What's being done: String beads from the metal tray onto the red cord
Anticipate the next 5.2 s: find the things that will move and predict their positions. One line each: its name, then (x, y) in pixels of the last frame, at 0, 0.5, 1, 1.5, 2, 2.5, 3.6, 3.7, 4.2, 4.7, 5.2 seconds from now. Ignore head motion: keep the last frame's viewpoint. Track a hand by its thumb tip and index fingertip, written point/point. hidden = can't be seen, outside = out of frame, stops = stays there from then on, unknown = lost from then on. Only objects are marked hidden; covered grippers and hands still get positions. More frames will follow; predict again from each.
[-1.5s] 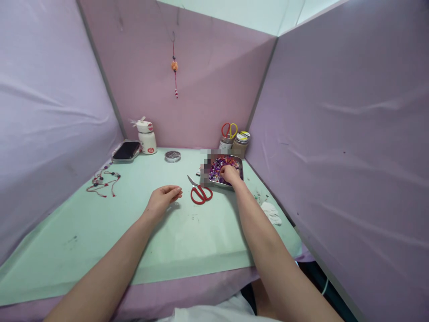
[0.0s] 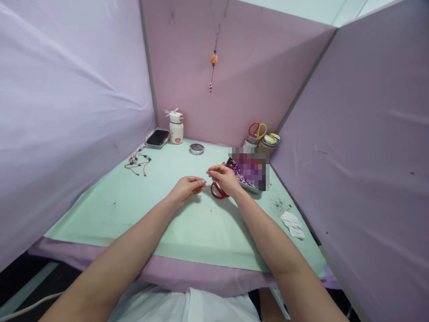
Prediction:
thin red cord: (205, 184) (205, 184) (204, 184) (204, 184) (204, 185) (204, 184) (200, 179) stops
left hand: (208, 180)/(206, 183) (207, 180)/(205, 183) (206, 181)/(205, 183) (206, 181)/(205, 183) (206, 181)/(205, 183) (206, 181)/(205, 183) (203, 173)/(200, 173) stops
right hand: (210, 172)/(210, 169) (207, 174)/(208, 172) (207, 175)/(207, 172) (207, 176)/(207, 172) (207, 175)/(208, 172) (206, 177)/(206, 173) (247, 174)/(243, 174) (246, 174)/(242, 174) (244, 175)/(242, 175) (244, 176)/(241, 177) (235, 163)/(233, 163)

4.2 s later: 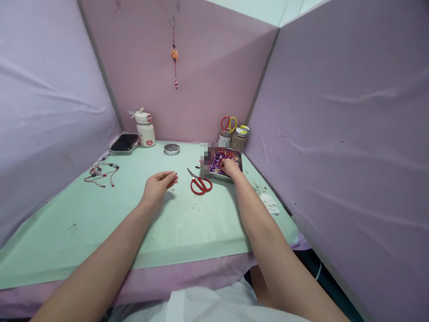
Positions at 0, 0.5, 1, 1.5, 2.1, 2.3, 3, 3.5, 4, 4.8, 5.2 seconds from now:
small bead: hidden hidden (209, 157) (181, 168) (183, 169) (182, 170) (181, 170) stops
right hand: (222, 168)/(220, 169) (222, 169)/(219, 170) (210, 158)/(208, 158) (182, 167)/(185, 165) (183, 168)/(185, 166) (182, 168)/(185, 167) (181, 170)/(184, 167) (179, 171)/(181, 169) (181, 169)/(183, 168) (179, 171)/(182, 169) (179, 172)/(181, 170)

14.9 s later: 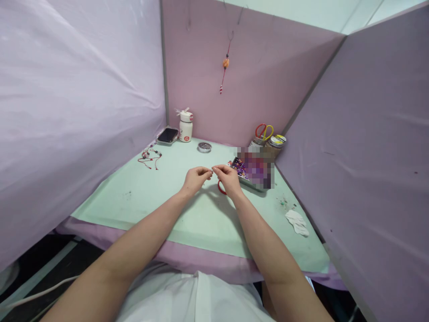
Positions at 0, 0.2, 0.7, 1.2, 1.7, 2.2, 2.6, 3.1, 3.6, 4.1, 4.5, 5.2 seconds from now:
small bead: hidden hidden hidden hidden hidden hidden hidden hidden hidden hidden (249, 159) (217, 168)
right hand: (214, 168)/(212, 168) (214, 168)/(212, 169) (215, 168)/(214, 170) (215, 168)/(214, 170) (215, 167)/(214, 169) (240, 159)/(238, 158) (253, 173)/(251, 173) (252, 176)/(251, 174) (252, 176)/(249, 176) (253, 172)/(250, 172) (251, 160)/(247, 160) (220, 168)/(220, 165)

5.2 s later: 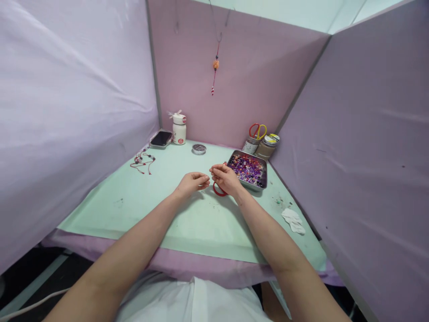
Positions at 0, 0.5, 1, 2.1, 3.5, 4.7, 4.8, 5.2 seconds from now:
right hand: (213, 170)/(214, 168) (212, 171)/(212, 169) (211, 173)/(211, 171) (208, 172)/(207, 172) (213, 170)/(210, 172) (209, 173)/(207, 172) (209, 174)/(207, 170) (208, 175)/(207, 178)

